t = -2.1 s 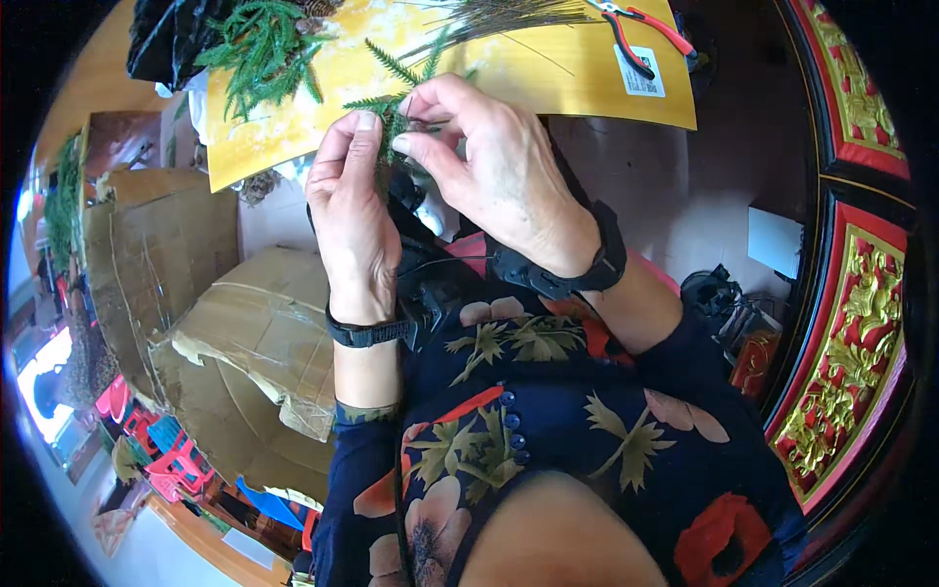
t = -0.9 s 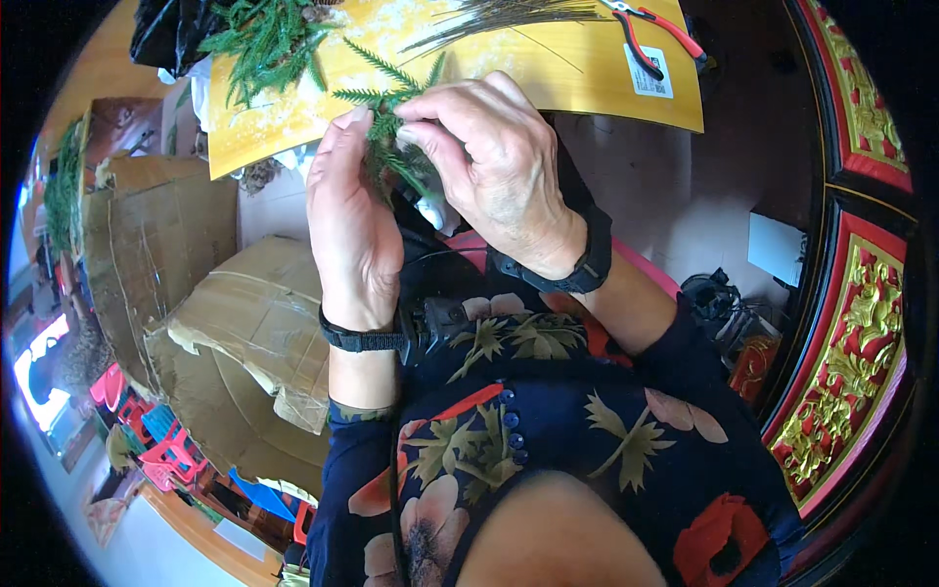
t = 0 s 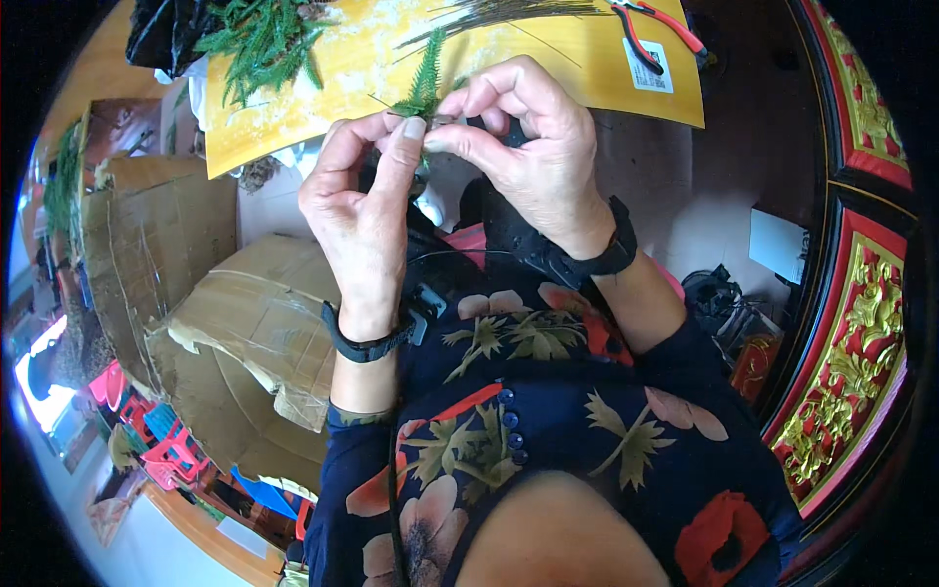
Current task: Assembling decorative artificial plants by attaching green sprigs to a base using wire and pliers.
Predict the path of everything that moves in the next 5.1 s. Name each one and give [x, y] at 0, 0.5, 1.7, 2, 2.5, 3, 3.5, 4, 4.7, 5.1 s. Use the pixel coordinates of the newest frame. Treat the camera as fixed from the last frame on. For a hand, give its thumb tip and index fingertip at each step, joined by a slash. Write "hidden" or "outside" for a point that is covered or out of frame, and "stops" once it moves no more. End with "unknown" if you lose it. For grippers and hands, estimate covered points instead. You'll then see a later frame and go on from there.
green sprig with pine cone attached: [420, 106] [441, 146] [436, 210] [413, 157] [414, 176] [413, 213] [409, 179] [411, 212] [418, 152] [422, 174]
left hand: [410, 127]/[405, 124] [422, 134]/[419, 132] [427, 161]/[438, 160] [419, 140]/[412, 138] [395, 133]/[400, 124] [381, 150]/[401, 141] [391, 136]/[398, 129] [388, 152]/[403, 147] [401, 136]/[400, 139] [395, 134]/[400, 138]
right hand: [442, 131]/[461, 103] [432, 113]/[429, 93] [445, 134]/[441, 125] [439, 117]/[450, 112] [430, 122]/[423, 112] [429, 143]/[396, 125] [416, 111]/[424, 98] [430, 110]/[413, 101] [613, 33]/[623, 20] [637, 54]/[678, 28]

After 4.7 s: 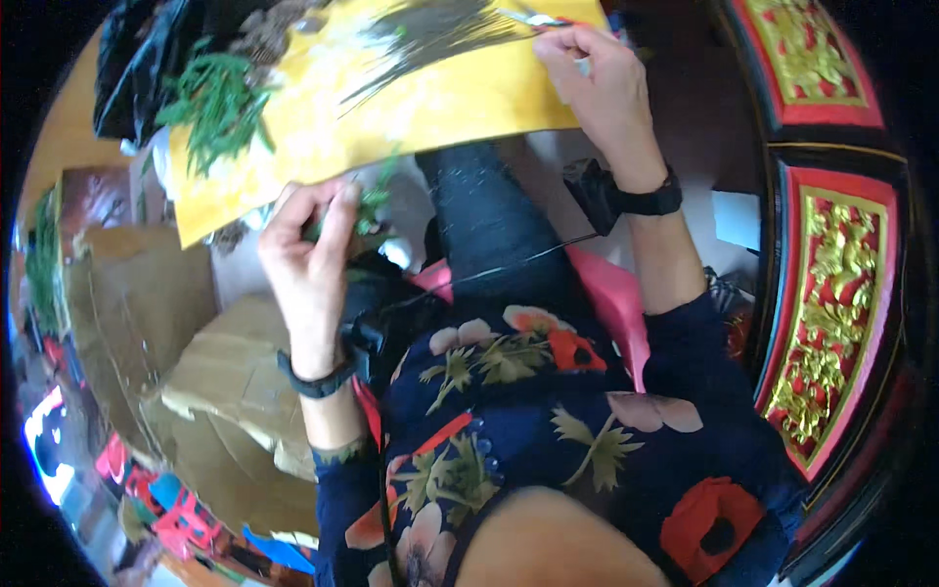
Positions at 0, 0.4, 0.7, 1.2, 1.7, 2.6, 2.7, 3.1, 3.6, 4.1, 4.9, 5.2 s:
green sprig with pine cone attached: [367, 205] [373, 226] [377, 221] [363, 239] [361, 259] [353, 270] [358, 259] [351, 217] [343, 212] [337, 207] [330, 226] [330, 221]
red-handled pliers: [549, 21] [549, 21] [555, 29] [513, 60] [395, 174] [384, 169] [384, 167] [380, 166] [384, 182] [378, 179] [361, 185] [352, 173]
left hand: [349, 193]/[349, 195] [343, 192]/[349, 194] [341, 187]/[347, 182] [315, 197]/[328, 184] [305, 226]/[324, 195] [305, 218]/[331, 189] [310, 216]/[330, 191] [326, 179]/[329, 174] [321, 178]/[321, 171] [316, 182]/[319, 177] [301, 183]/[308, 178] [299, 181]/[301, 178]
right hand: [531, 56]/[541, 40] [562, 70]/[599, 34] [557, 65]/[580, 25] [535, 98]/[542, 69] [455, 181]/[411, 139] [437, 175]/[398, 147] [435, 173]/[400, 143] [426, 186]/[412, 164] [432, 203]/[424, 173] [430, 198]/[419, 168] [397, 208]/[399, 180] [398, 184]/[404, 163]

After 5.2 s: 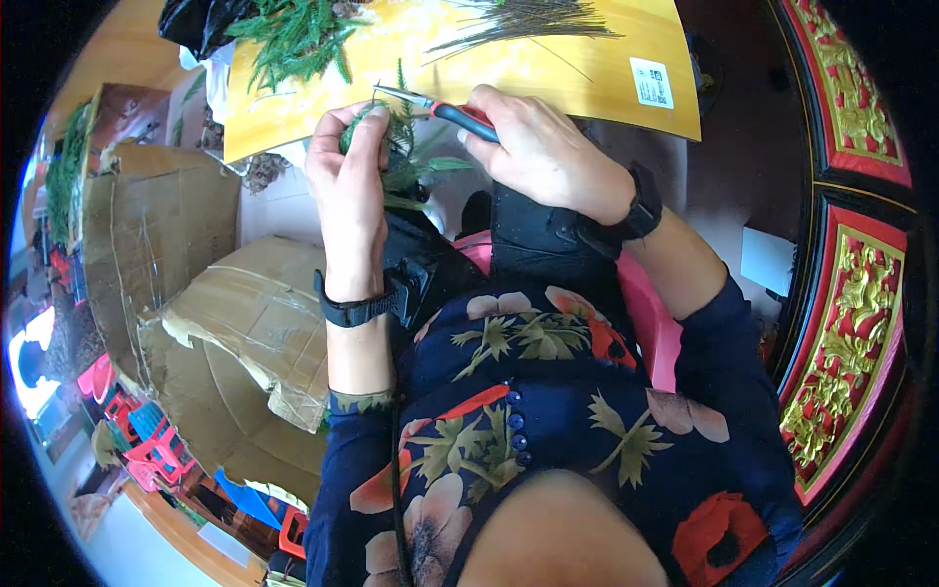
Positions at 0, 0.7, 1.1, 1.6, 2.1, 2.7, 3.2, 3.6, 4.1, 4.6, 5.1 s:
green sprig with pine cone attached: [399, 156] [396, 157] [398, 150] [395, 154] [393, 154] [403, 181] [413, 169] [410, 158] outside hidden hidden
red-handled pliers: [440, 110] [406, 93] [425, 105] [429, 112] [433, 113] [436, 118] [443, 112] [461, 106] outside [641, 56] [643, 55]
thin piece of wire: [560, 59] [560, 59] [560, 59] [560, 59] [560, 59] [560, 59] [560, 59] [560, 59] [560, 59] [560, 59] [534, 66]
left hand: [378, 109]/[379, 108] [360, 115]/[364, 114] [357, 119]/[356, 111] [364, 119]/[365, 113] [365, 116]/[367, 112] [368, 125]/[381, 122] [375, 124]/[388, 118] [393, 139]/[395, 107] [389, 123]/[386, 98] [551, 125]/[567, 68] [560, 129]/[578, 92]
right hand: [474, 137]/[482, 119] [464, 69]/[452, 52] [463, 146]/[447, 124] [464, 147]/[439, 120] [470, 143]/[456, 114] [470, 150]/[452, 112] [479, 135]/[468, 112] [496, 126]/[489, 108] outside [621, 77]/[664, 63] [614, 70]/[665, 53]

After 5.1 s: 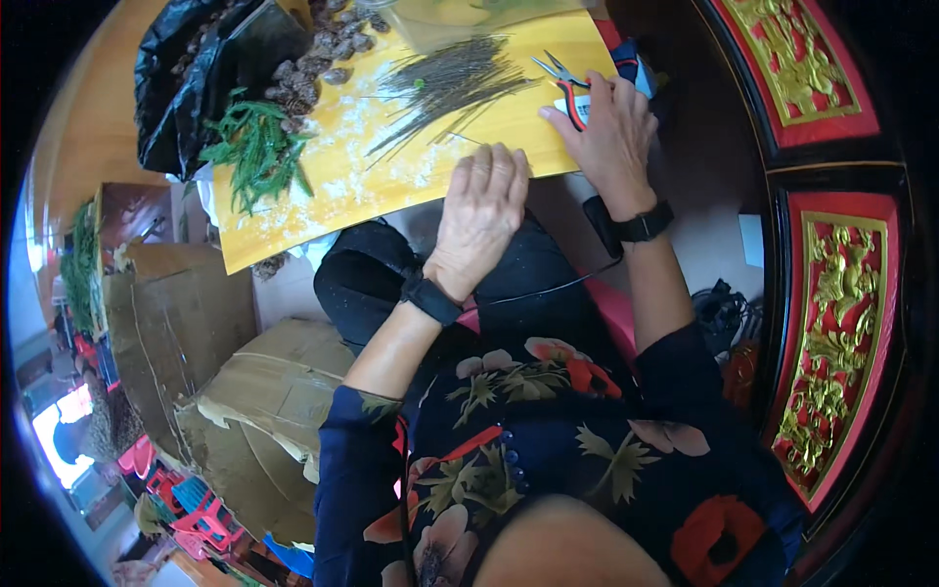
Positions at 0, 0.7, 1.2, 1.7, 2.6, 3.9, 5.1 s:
thin piece of wire: [467, 138] [467, 130] [467, 123] [476, 128] [396, 189] [394, 200] [368, 218]
small brown pine cone: [336, 75] [336, 75] [334, 75] [352, 94] [365, 188] [381, 204] [383, 225]
left hand: [505, 192]/[513, 152] [482, 155]/[480, 142] [338, 82]/[332, 64] [356, 105]/[342, 84] [384, 203]/[351, 175] [365, 210]/[360, 181] [349, 227]/[367, 202]
right hand: [546, 113]/[593, 76] [506, 136]/[501, 108] [495, 140]/[478, 128] [496, 145]/[478, 136] [424, 198]/[419, 186] [422, 207]/[421, 198] [420, 203]/[417, 201]

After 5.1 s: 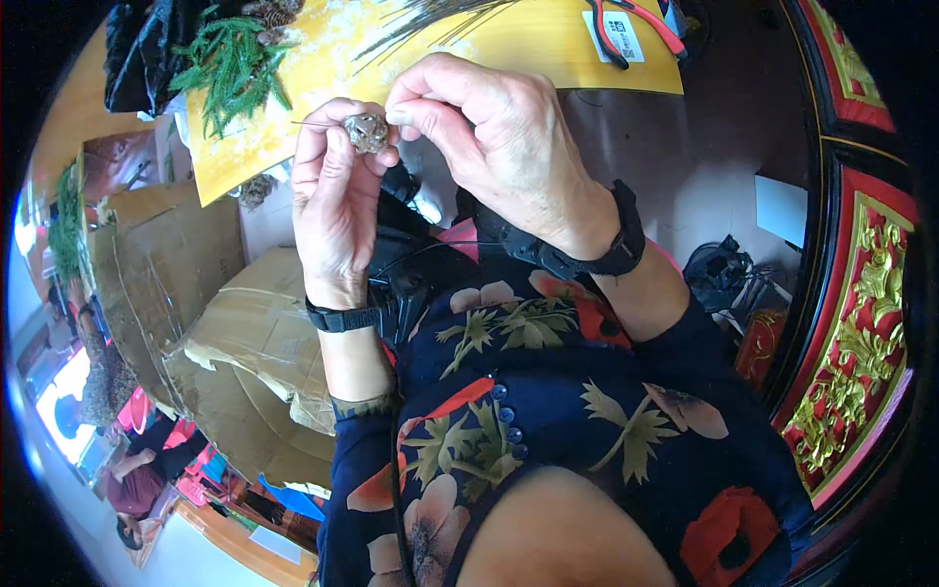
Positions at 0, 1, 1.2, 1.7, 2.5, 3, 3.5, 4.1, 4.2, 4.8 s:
thin piece of wire: [349, 123] [349, 123] [376, 117] [380, 125] [409, 98] [407, 96] [402, 120] [413, 103] [416, 101] [398, 119]
small brown pine cone: [367, 131] [372, 134] [378, 138] [396, 155] [416, 146] [390, 139] [384, 141] [391, 129] [393, 129] [385, 139]
left hand: [325, 134]/[349, 105] [342, 129]/[366, 99] [342, 133]/[369, 106] [363, 139]/[380, 115] [398, 134]/[418, 120] [380, 126]/[397, 130] [382, 123]/[396, 136] [405, 131]/[411, 136] [413, 133]/[404, 132] [377, 139]/[404, 146]
right hand: [414, 104]/[410, 101] [427, 104]/[424, 95] [428, 108]/[420, 99] [420, 107]/[411, 96] [408, 115]/[399, 118] [417, 115]/[411, 107] [422, 115]/[408, 107] [429, 108]/[430, 106] [432, 106]/[435, 105] [436, 123]/[407, 116]

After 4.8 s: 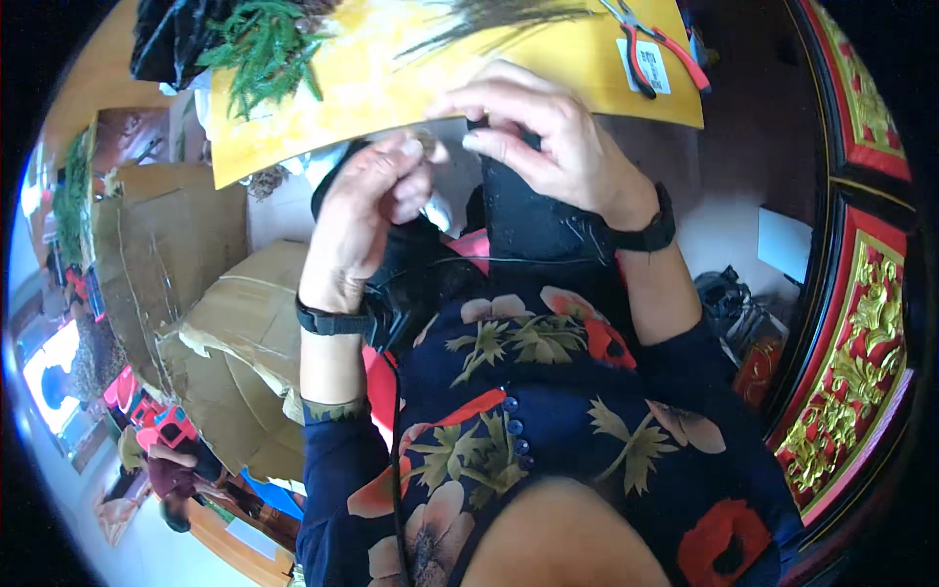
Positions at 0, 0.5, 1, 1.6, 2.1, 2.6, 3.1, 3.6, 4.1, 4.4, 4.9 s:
thin piece of wire: [437, 126] [475, 125] [463, 108] [488, 86] [501, 84] [484, 96] [469, 102] [393, 98] [401, 116] [397, 114] [404, 119]
small brown pine cone: [423, 144] [446, 164] [453, 148] [461, 130] [475, 132] [461, 139] [450, 146] [389, 138] [414, 149] [413, 149] [423, 157]
green artificial sprig: hidden hidden hidden hidden [259, 21] [230, 57] [334, 65] [362, 66] [377, 74] [376, 81] [387, 87]
left hand: [415, 143]/[439, 154] [458, 165]/[466, 171] [462, 148]/[465, 148] [318, 59]/[321, 64] [224, 24]/[240, 28] [202, 82]/[207, 72] [263, 85]/[275, 65] [340, 80]/[333, 63] [347, 99]/[332, 83] [353, 99]/[339, 83] [370, 105]/[356, 93]
right hand: [474, 135]/[450, 125] [476, 137]/[467, 129] [473, 121]/[469, 113] [490, 108]/[484, 110] [500, 110]/[502, 113] [490, 116]/[483, 117] [474, 121]/[468, 120] [414, 109]/[412, 109] [420, 117]/[428, 112] [424, 112]/[432, 109] [429, 121]/[439, 117]

